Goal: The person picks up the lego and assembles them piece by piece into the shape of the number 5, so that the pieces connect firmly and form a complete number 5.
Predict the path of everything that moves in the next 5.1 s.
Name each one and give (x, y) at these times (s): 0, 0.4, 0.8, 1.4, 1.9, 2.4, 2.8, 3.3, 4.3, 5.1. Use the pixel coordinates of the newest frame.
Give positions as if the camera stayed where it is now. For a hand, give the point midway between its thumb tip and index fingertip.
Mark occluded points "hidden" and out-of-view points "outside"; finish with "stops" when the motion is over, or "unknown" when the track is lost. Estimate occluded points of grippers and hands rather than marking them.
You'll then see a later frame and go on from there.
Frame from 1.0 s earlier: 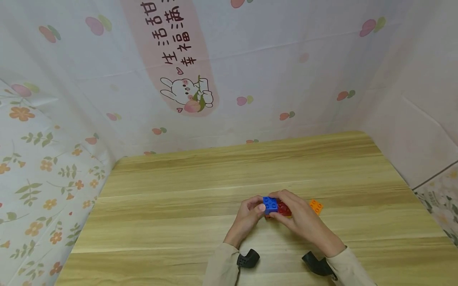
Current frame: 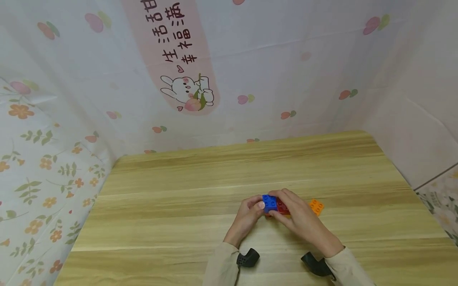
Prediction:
right hand: (272, 205) (271, 205) (272, 205) (282, 203) (286, 205) (289, 207) (289, 205) (280, 198) (277, 201) (288, 195)

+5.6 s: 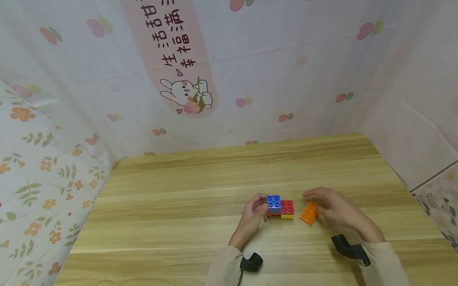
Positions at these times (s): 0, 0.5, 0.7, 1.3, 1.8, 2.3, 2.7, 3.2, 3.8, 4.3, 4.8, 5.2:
orange flat lego plate: (311, 213) (312, 215) (313, 215) (313, 200) (299, 200) (294, 204) (296, 202) (295, 201) (295, 200) (299, 192) (294, 196) (287, 194)
right hand: (313, 204) (320, 217) (321, 216) (318, 203) (303, 204) (300, 208) (301, 207) (301, 206) (301, 205) (304, 197) (299, 197) (293, 196)

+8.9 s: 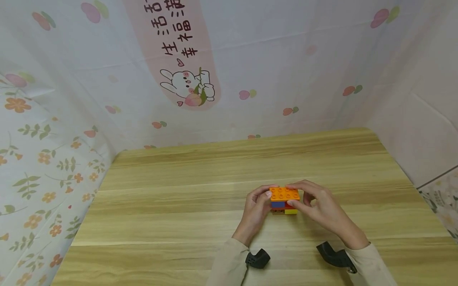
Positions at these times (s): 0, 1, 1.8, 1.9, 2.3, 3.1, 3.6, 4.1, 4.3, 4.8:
right hand: (291, 196) (290, 197) (288, 197) (287, 197) (288, 197) (289, 200) (288, 206) stops

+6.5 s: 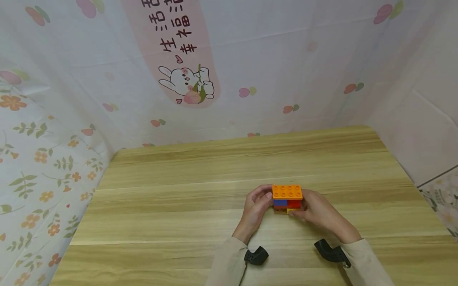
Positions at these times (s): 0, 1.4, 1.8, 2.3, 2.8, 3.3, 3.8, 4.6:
blue square lego brick: (281, 203) (284, 203) (284, 204) (283, 204) (284, 204) (282, 197) (282, 183) (278, 190)
orange flat lego plate: (287, 192) (292, 194) (292, 194) (291, 194) (292, 195) (290, 187) (290, 172) (283, 180)
red, yellow and tan lego assembly: (288, 208) (290, 209) (289, 209) (290, 210) (290, 210) (288, 206) (288, 198) (287, 207)
left hand: (277, 191) (279, 194) (281, 195) (276, 192) (269, 204) (279, 201) (282, 190) (278, 199)
right hand: (292, 207) (294, 207) (295, 208) (294, 208) (316, 217) (302, 206) (302, 192) (296, 200)

